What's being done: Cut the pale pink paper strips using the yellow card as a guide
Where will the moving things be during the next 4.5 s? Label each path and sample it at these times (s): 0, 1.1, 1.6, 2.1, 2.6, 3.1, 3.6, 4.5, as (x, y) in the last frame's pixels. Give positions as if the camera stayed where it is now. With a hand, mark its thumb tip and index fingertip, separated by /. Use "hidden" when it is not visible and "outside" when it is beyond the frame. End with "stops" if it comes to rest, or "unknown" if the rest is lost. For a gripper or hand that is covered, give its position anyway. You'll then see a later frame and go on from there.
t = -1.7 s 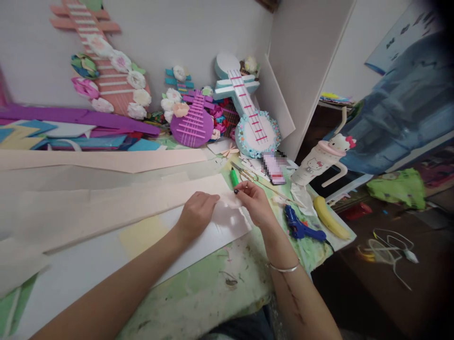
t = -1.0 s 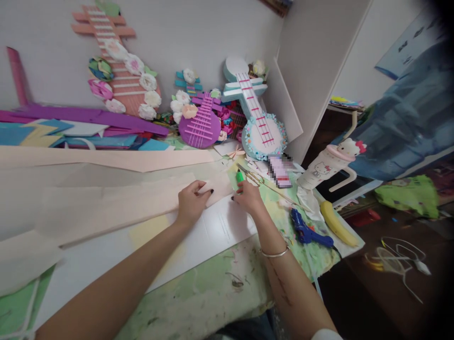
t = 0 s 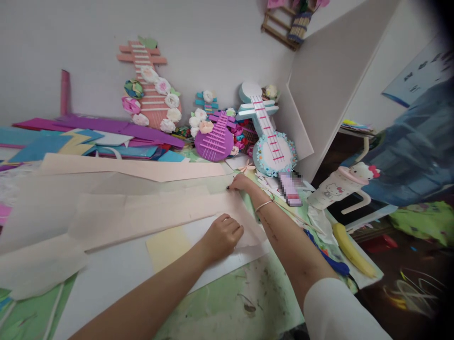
left hand: (234, 231)/(240, 235) (233, 226)/(241, 225) (228, 209)/(233, 210) (229, 205)/(231, 208) (229, 213)/(226, 214) (224, 206)/(222, 204) (226, 211)/(223, 213) unknown
right hand: (227, 182)/(228, 181) (231, 199)/(232, 198) (231, 198)/(231, 197) (232, 199)/(229, 195) (231, 199)/(228, 195) (231, 197)/(228, 195) (230, 197)/(227, 194) (238, 196)/(238, 188)

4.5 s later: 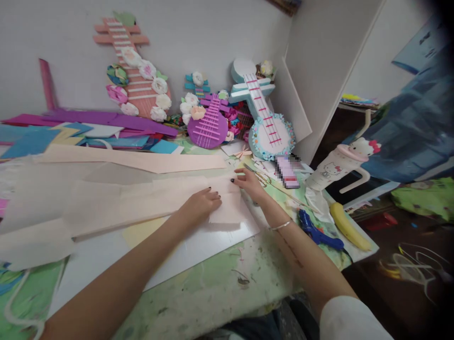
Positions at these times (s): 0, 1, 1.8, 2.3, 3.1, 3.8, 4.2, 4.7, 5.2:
large pale pink paper sheet: (142, 203) (156, 200) (156, 201) (157, 200) (157, 199) (158, 200) (157, 199) (158, 199) (155, 201)
right hand: (232, 180)/(232, 173) (250, 242)/(238, 225) (252, 243)/(239, 230) (252, 237)/(242, 218) (251, 234)/(239, 222) (253, 224)/(242, 210) (251, 230)/(240, 217) (255, 226)/(243, 215) (249, 221)/(238, 209)

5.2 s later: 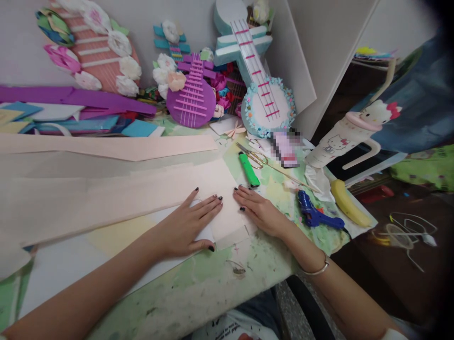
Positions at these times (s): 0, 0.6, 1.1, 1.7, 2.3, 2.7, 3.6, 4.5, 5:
left hand: (215, 248)/(227, 205) (213, 243)/(226, 206) (213, 244)/(227, 206) (224, 244)/(231, 227) (228, 243)/(233, 233) unknown
right hand: (243, 207)/(230, 195) (245, 206)/(231, 195) (243, 205)/(231, 190) (244, 204)/(231, 191) (244, 204)/(231, 192) (244, 205)/(231, 192) (245, 203)/(231, 192) (244, 203)/(231, 191) (256, 179)/(257, 167)

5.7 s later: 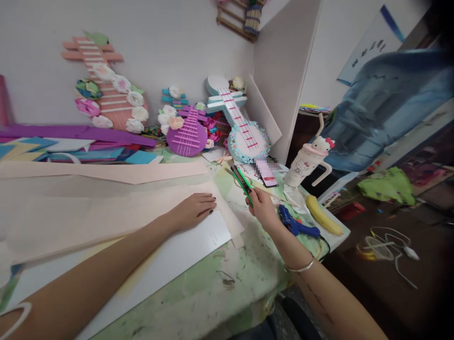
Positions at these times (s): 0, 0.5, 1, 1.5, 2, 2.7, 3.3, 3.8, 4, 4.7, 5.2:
green utility knife: (243, 183) (246, 187) (239, 191) (227, 190) (228, 204) (234, 212) (238, 214) (241, 212) (246, 207) stops
large pale pink paper sheet: (117, 210) (116, 216) (114, 215) (100, 214) (102, 214) (109, 216) stops
left hand: (211, 209)/(218, 208) (210, 206)/(216, 207) (201, 207)/(211, 204) (188, 211)/(199, 207) (196, 210)/(206, 208) (200, 214)/(211, 209) (203, 215)/(213, 206) (201, 215)/(210, 211) (198, 208)/(205, 208) (197, 212)/(211, 210) (198, 214)/(210, 211)
right hand: (248, 187)/(247, 197) (248, 191)/(247, 195) (230, 193)/(235, 189) (231, 200)/(231, 192) (221, 217)/(222, 215) (230, 220)/(238, 219) (232, 229)/(232, 221) (239, 222)/(244, 216) (249, 214)/(251, 208) (253, 216)/(250, 212) (253, 216)/(250, 212)

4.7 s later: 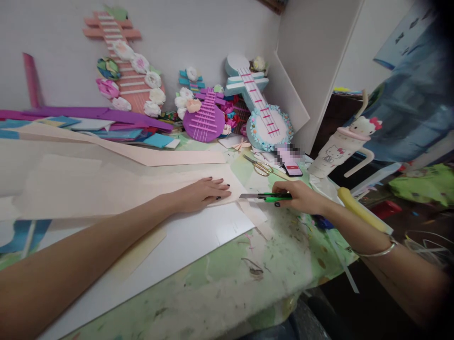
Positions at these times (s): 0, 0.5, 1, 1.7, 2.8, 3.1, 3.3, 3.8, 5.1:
green utility knife: (271, 197) (271, 197) (263, 199) (264, 197) (257, 196) (256, 195) (255, 195) (258, 198) (254, 198)
right hand: (279, 204)/(275, 199) (279, 204)/(275, 199) (270, 204)/(267, 199) (271, 202)/(268, 198) (260, 201)/(254, 196) (260, 198)/(252, 194) (258, 199)/(250, 194) (263, 202)/(255, 197) (259, 202)/(252, 197)

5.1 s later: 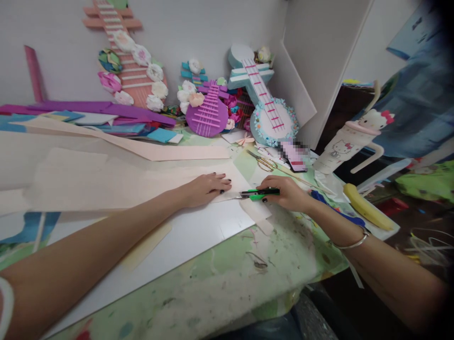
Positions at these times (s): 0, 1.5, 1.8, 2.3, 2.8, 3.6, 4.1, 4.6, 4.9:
green utility knife: (259, 194) (258, 195) (255, 194) (254, 196) (249, 196) (246, 197) stops
right hand: (263, 197)/(256, 192) (263, 199)/(256, 194) (261, 197)/(253, 192) (260, 199)/(253, 194) (255, 199)/(248, 194) (252, 200)/(244, 196) stops

